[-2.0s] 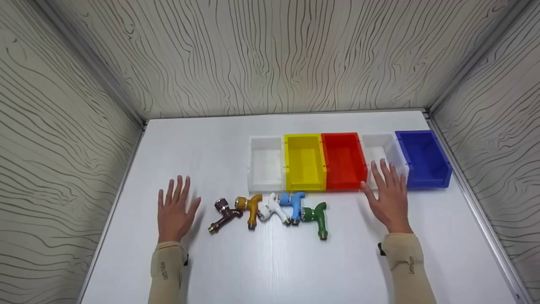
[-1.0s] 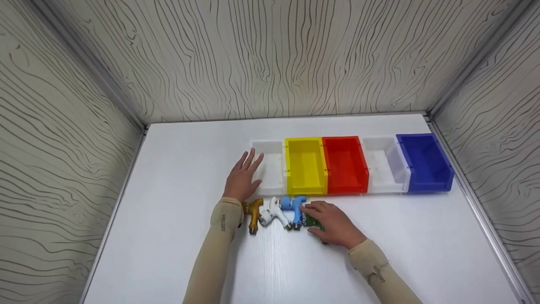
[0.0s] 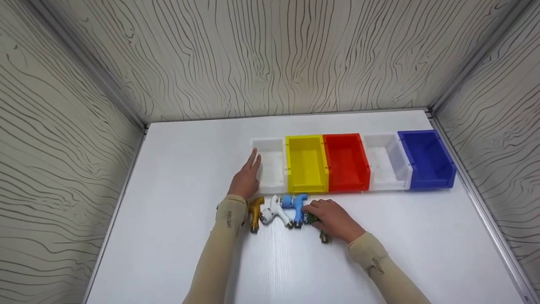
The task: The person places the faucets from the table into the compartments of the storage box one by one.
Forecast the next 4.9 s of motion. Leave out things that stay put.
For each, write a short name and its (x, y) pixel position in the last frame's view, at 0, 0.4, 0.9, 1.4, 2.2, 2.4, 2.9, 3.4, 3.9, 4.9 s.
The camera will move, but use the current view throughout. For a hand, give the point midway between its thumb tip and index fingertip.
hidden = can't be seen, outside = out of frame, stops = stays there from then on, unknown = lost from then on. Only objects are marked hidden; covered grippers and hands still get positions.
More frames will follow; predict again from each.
green faucet: (313, 219) (318, 214) (338, 185) (372, 171) (381, 160) (386, 159) (402, 153) (417, 147) (423, 149) (416, 153)
right hand: (312, 225) (315, 219) (340, 184) (375, 165) (386, 158) (391, 158) (413, 151) (434, 145) (439, 150) (433, 160)

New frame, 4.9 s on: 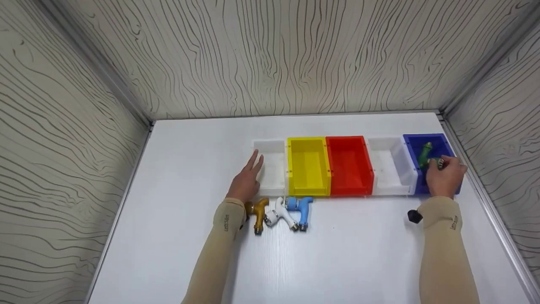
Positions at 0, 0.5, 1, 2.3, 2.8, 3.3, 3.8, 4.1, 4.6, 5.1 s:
right hand: (444, 165) (444, 167) (442, 168) (438, 176) (436, 175) (439, 172) (436, 173) (436, 172) (436, 172) (390, 156)

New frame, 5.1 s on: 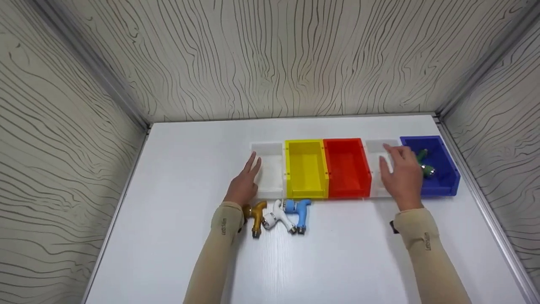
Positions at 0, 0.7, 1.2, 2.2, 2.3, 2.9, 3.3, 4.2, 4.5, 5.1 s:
light blue faucet: (299, 209) (297, 216) (297, 212) (297, 204) (300, 199) (307, 180) (316, 170) (331, 161) (342, 157) (375, 150)
right hand: (387, 159) (293, 210) (289, 213) (303, 207) (305, 204) (317, 191) (326, 180) (343, 170) (351, 171) (385, 162)

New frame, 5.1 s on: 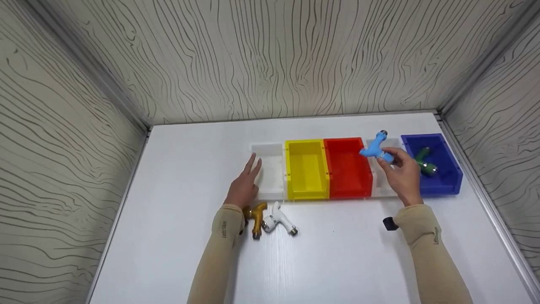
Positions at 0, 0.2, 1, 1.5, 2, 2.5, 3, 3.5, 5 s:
light blue faucet: (375, 149) (383, 153) (386, 156) (382, 159) (381, 160) stops
right hand: (386, 161) (394, 165) (395, 168) (391, 172) (390, 173) (391, 173) (389, 172) (390, 174) (381, 162)

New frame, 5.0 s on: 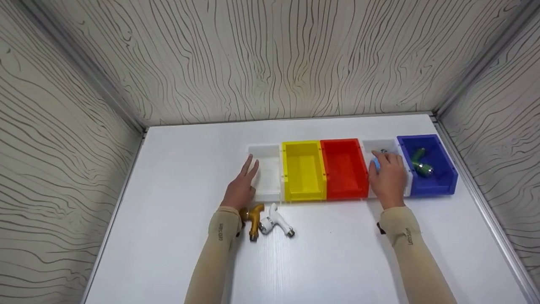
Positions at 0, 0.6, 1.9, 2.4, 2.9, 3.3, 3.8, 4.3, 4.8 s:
white faucet: (275, 219) (275, 219) (269, 223) (284, 215) (289, 192) (294, 186) (297, 184) (308, 171) (316, 163)
right hand: (378, 164) (308, 196) (275, 231) (285, 218) (299, 204) (307, 198) (305, 192) (319, 180) (326, 176)

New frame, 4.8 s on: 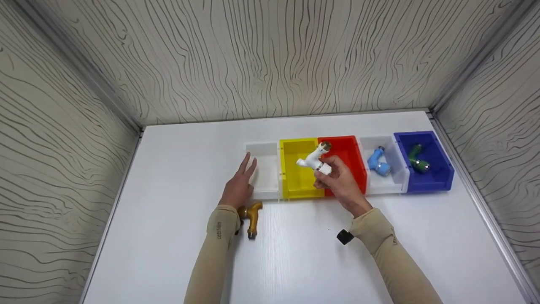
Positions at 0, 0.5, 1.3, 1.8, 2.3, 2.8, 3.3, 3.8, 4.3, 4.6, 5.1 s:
white faucet: (314, 160) (316, 165) (322, 162) (333, 155) (336, 153) (338, 154) (337, 155) stops
right hand: (324, 173) (329, 169) (323, 171) (334, 166) (340, 165) (343, 166) (342, 168) stops

